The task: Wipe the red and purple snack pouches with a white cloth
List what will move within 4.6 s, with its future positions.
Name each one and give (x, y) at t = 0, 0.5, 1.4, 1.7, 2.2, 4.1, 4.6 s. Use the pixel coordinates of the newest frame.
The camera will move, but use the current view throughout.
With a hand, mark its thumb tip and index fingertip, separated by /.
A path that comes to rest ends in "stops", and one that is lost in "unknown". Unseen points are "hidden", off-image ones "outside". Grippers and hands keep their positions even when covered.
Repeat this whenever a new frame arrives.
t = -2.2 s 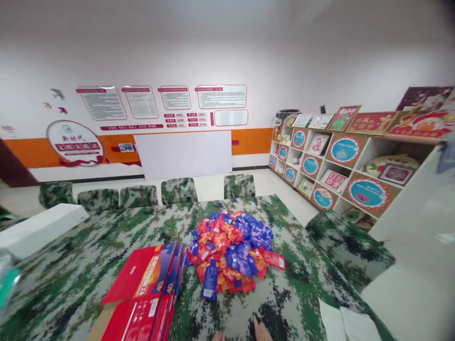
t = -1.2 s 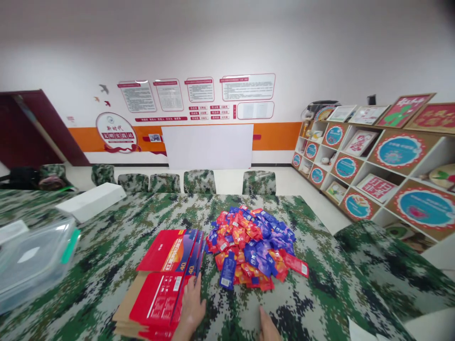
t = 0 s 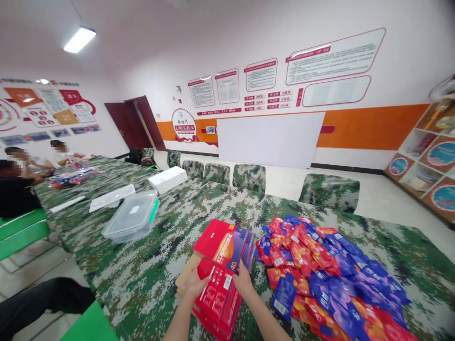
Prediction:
red and purple cardboard box: (217, 265) (218, 259) (268, 261) (316, 295) outside outside outside
left hand: (208, 277)/(198, 266) (201, 266)/(202, 261) (249, 263)/(254, 264) (285, 290)/(293, 297) outside (290, 328)/(266, 281) unknown
right hand: (230, 272)/(232, 259) (232, 265)/(231, 256) (300, 273)/(294, 270) (371, 312)/(361, 301) outside outside outside

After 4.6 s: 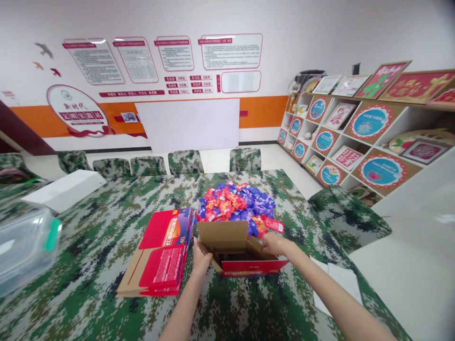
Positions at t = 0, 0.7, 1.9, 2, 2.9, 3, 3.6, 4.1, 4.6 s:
red and purple cardboard box: (240, 253) (238, 256) (236, 259) (236, 259) (237, 264) (236, 261) (239, 262) (241, 265) (238, 257)
right hand: (269, 251)/(270, 254) (269, 250)/(267, 254) (257, 247)/(261, 250) (244, 249)/(246, 250) (234, 269)/(231, 269) (231, 266)/(233, 269) (237, 275)/(233, 274) (259, 262)/(255, 258) (252, 257)/(253, 251)

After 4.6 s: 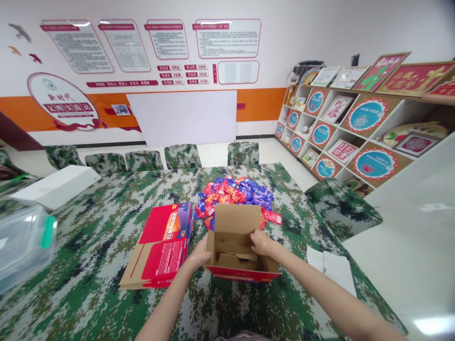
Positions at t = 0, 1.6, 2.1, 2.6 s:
red and purple cardboard box: (239, 248) (242, 256) (239, 273) (238, 262)
left hand: (214, 254)/(219, 234) (226, 279)/(230, 254) (226, 307)/(228, 274) (228, 290)/(225, 278)

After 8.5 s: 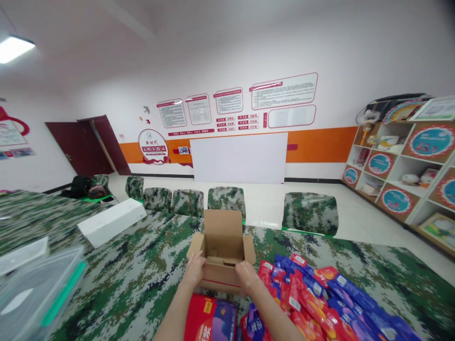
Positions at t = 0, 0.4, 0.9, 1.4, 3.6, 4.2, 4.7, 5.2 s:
red and purple cardboard box: (210, 320) (210, 320) (210, 320) (210, 320) hidden outside outside outside
left hand: (199, 269)/(208, 265) (199, 274)/(208, 261) (200, 272)/(209, 257) (194, 278)/(202, 258) unknown
right hand: (244, 283)/(239, 276) (244, 282)/(236, 268) (243, 279)/(233, 257) (240, 281)/(230, 258) unknown

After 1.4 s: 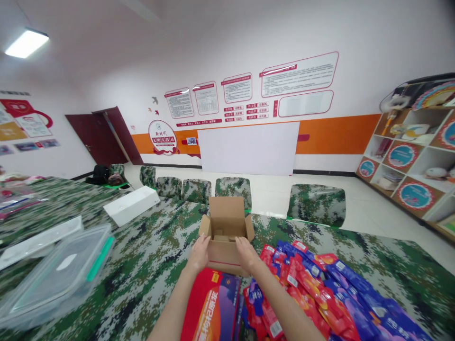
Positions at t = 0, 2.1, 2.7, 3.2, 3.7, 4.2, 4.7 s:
red and purple cardboard box: (212, 311) hidden outside outside outside outside hidden

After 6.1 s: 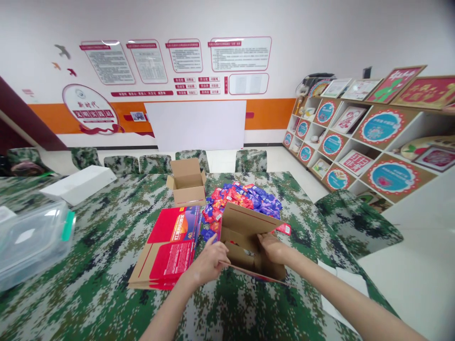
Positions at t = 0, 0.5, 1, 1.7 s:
red and purple cardboard box: (250, 246) (250, 265) (245, 261) (253, 265)
left hand: (224, 263)/(233, 269) (218, 279)/(224, 281) (226, 281)/(235, 286) (219, 288)/(232, 288)
right hand: (269, 253)/(256, 239) (272, 262)/(265, 259) (254, 263)/(249, 255) (257, 260)/(246, 251)

